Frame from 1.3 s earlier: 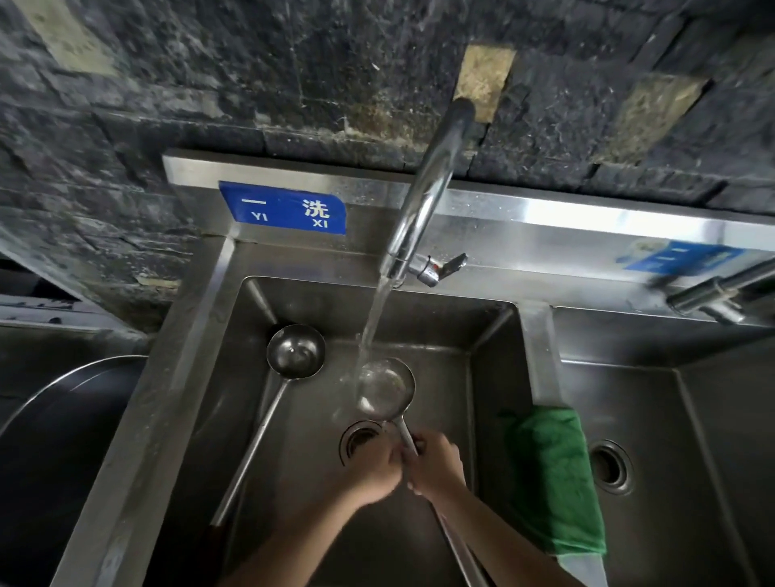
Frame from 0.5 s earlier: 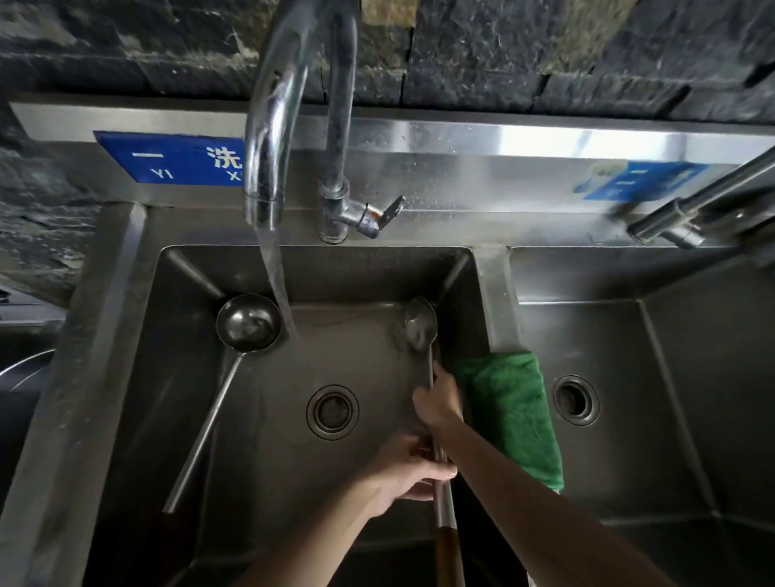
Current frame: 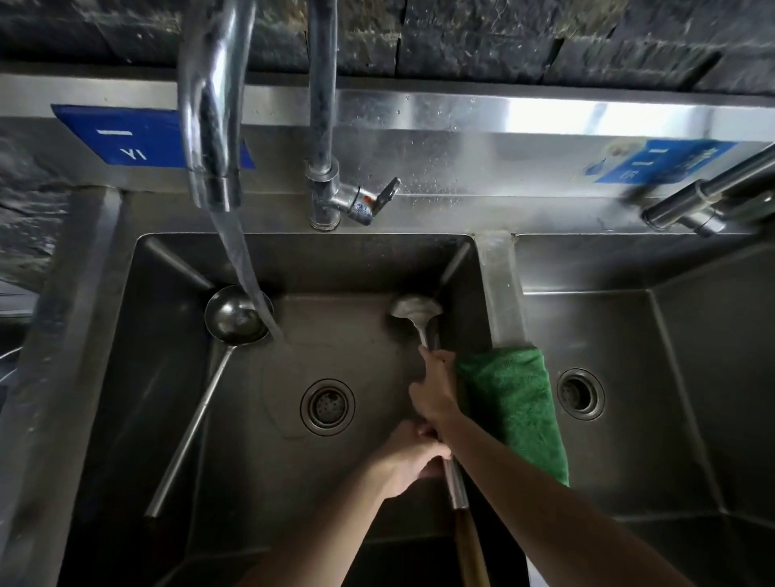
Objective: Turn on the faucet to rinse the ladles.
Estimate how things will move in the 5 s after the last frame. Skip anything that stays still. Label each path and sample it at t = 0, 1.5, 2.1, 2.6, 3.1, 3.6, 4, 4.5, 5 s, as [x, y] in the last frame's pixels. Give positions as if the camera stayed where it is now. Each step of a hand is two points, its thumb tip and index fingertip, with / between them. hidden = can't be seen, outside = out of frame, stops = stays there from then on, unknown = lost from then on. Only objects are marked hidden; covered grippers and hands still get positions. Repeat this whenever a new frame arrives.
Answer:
steel ladle with light brown wooden handle: [444, 438] [409, 413] stops
steel ladle with dark wooden handle: [194, 424] [184, 439] [277, 430] [301, 402] [305, 373] [259, 327] [251, 310] [261, 326] [302, 356]
left hand: [450, 460]/[455, 441] [195, 450]/[190, 437] [244, 453]/[260, 450] [274, 363]/[286, 366] [275, 327]/[282, 324] [228, 268]/[227, 257] [206, 254]/[200, 229] [217, 286]/[215, 266] [296, 403]/[303, 336]
right hand: [423, 391]/[425, 351] [263, 450]/[266, 468] [278, 440]/[266, 446] [323, 449]/[329, 454] [323, 416]/[340, 429] [269, 361]/[277, 365] [263, 366]/[277, 371] [272, 363]/[299, 383] [313, 386]/[325, 383]

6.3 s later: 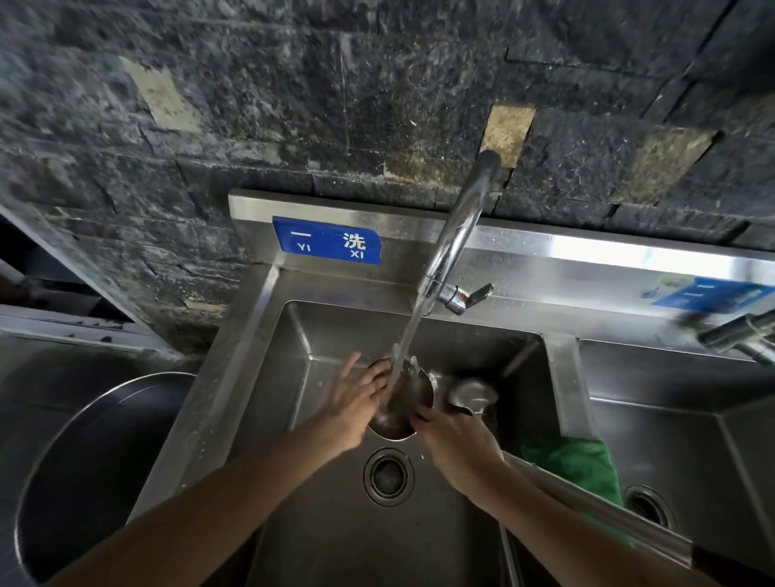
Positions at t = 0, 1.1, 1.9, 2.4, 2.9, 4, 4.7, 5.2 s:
steel ladle with dark wooden handle: [533, 474] [450, 461] [446, 468] [434, 475] [405, 455] [395, 441] [336, 485] [297, 480]
left hand: [365, 425]/[390, 377] [399, 413]/[417, 384] [381, 378]/[389, 399] [353, 396]/[389, 413] [380, 347]/[386, 358] [380, 391]/[393, 400] [329, 462]/[349, 459] [291, 459]/[316, 464]
right hand: [439, 434]/[414, 420] [406, 420]/[402, 434] [394, 426]/[395, 446] [378, 392]/[377, 415] [372, 405]/[382, 436] [400, 461]/[415, 490] [341, 456]/[328, 469] [313, 444]/[306, 461]

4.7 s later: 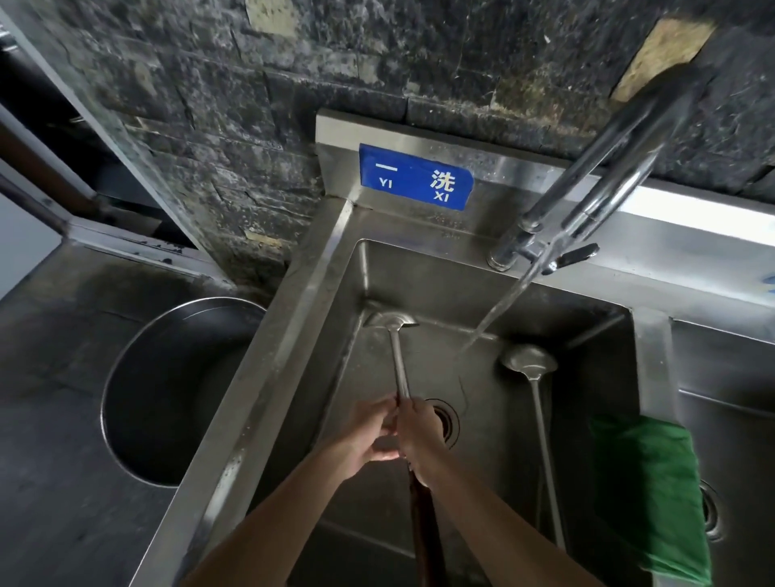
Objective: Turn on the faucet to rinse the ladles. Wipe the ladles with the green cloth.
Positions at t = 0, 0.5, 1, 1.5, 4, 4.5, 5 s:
steel ladle with dark wooden handle: [408, 424] [369, 416] [337, 403] [341, 389] [347, 385] stops
left hand: [396, 401]/[415, 402] [354, 393]/[376, 402] [331, 419]/[350, 404] [357, 420]/[337, 378] [528, 260]/[519, 214] [552, 401]/[534, 357] [568, 498]/[546, 479]
right hand: [405, 398]/[390, 408] [374, 383]/[364, 398] [337, 391]/[327, 408] [352, 380]/[343, 399] [578, 260]/[595, 223] [607, 388]/[602, 354] [681, 446]/[674, 434]

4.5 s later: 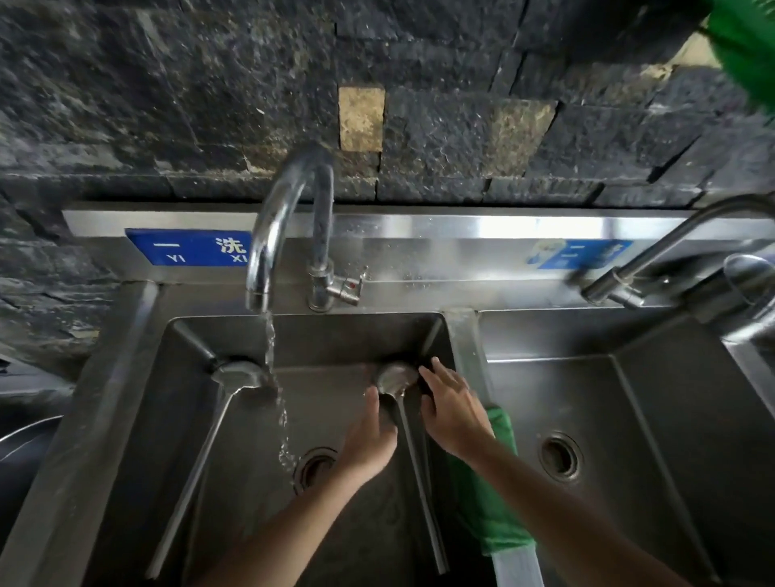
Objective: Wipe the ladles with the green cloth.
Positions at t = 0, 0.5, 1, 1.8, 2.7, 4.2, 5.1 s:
steel ladle with light brown wooden handle: [419, 478] [419, 478] [421, 492] [380, 501] outside hidden hidden
green cloth: [494, 496] [489, 476] [499, 477] [444, 473] outside hidden hidden
left hand: [389, 423]/[371, 385] [437, 505]/[422, 492] [431, 483]/[431, 492] [384, 509]/[385, 525] outside outside unknown
right hand: [427, 396]/[422, 364] [493, 428]/[498, 413] [505, 451]/[500, 447] [436, 441]/[429, 436] [313, 554]/[362, 525] outside unknown

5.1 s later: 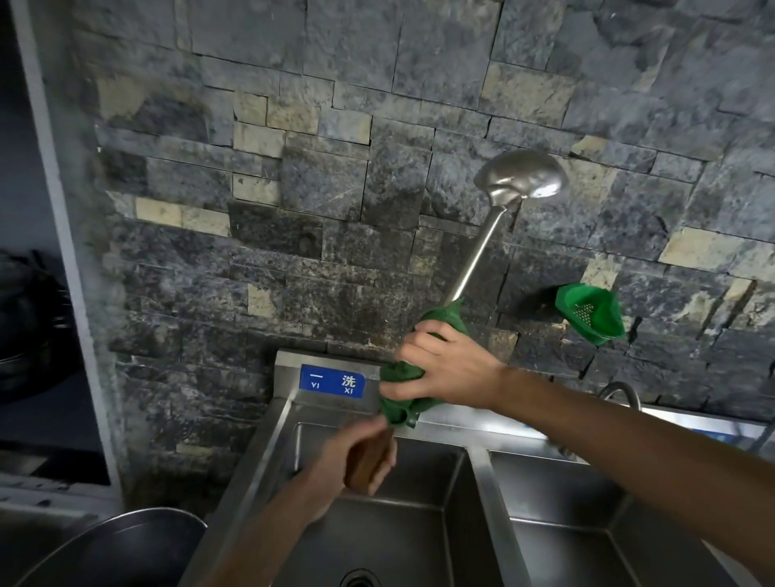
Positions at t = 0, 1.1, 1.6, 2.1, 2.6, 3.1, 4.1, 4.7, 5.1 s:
steel ladle with light brown wooden handle: [444, 317] [394, 340] [391, 344] [414, 357] [459, 305] [447, 406] [410, 410] [420, 395] [406, 402]
green cloth: [421, 367] [390, 445] [402, 470] [404, 421] [440, 348] [478, 337] [442, 328] [487, 289] [468, 301]
left hand: [388, 419]/[395, 460] [397, 287]/[408, 296] [387, 285]/[405, 299] [412, 311]/[450, 340] [428, 380]/[431, 416] [462, 408]/[457, 432] [434, 377]/[428, 397] [457, 356]/[444, 379] [445, 365]/[432, 389]
right hand: [412, 360]/[384, 374] [395, 475]/[371, 475] [397, 477]/[378, 499] [396, 404]/[393, 424] [432, 342]/[423, 354] [462, 338]/[462, 348] [456, 342]/[428, 308] [482, 287]/[467, 253] [466, 327]/[443, 285]

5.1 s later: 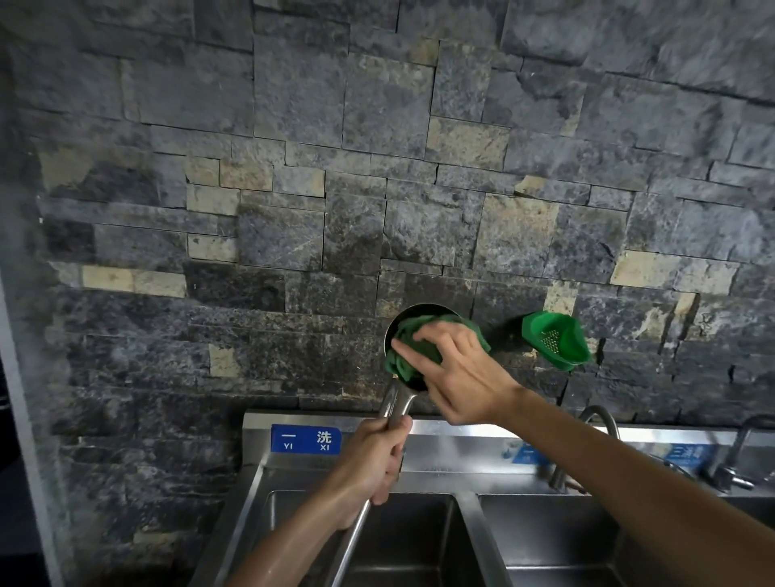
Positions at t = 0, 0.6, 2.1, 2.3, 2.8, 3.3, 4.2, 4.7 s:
steel ladle with light brown wooden handle: [374, 466] [355, 474] [348, 449] [323, 458] [344, 454] [346, 464] [313, 429] [314, 404]
green cloth: [430, 347] [411, 327] [400, 322] [408, 346] [478, 309] [416, 351] [371, 326] [375, 308]
left hand: [412, 419]/[400, 448] [391, 404]/[386, 437] [378, 376]/[374, 417] [362, 388]/[357, 428] [369, 404]/[377, 431] [389, 413]/[385, 413] [357, 387]/[328, 421] [348, 366]/[344, 389]
right hand: [431, 375]/[403, 334] [396, 365]/[384, 324] [386, 333]/[362, 294] [407, 368]/[365, 353] [443, 327]/[420, 308] [381, 381]/[362, 350] [343, 377]/[323, 357] [356, 329]/[349, 296]

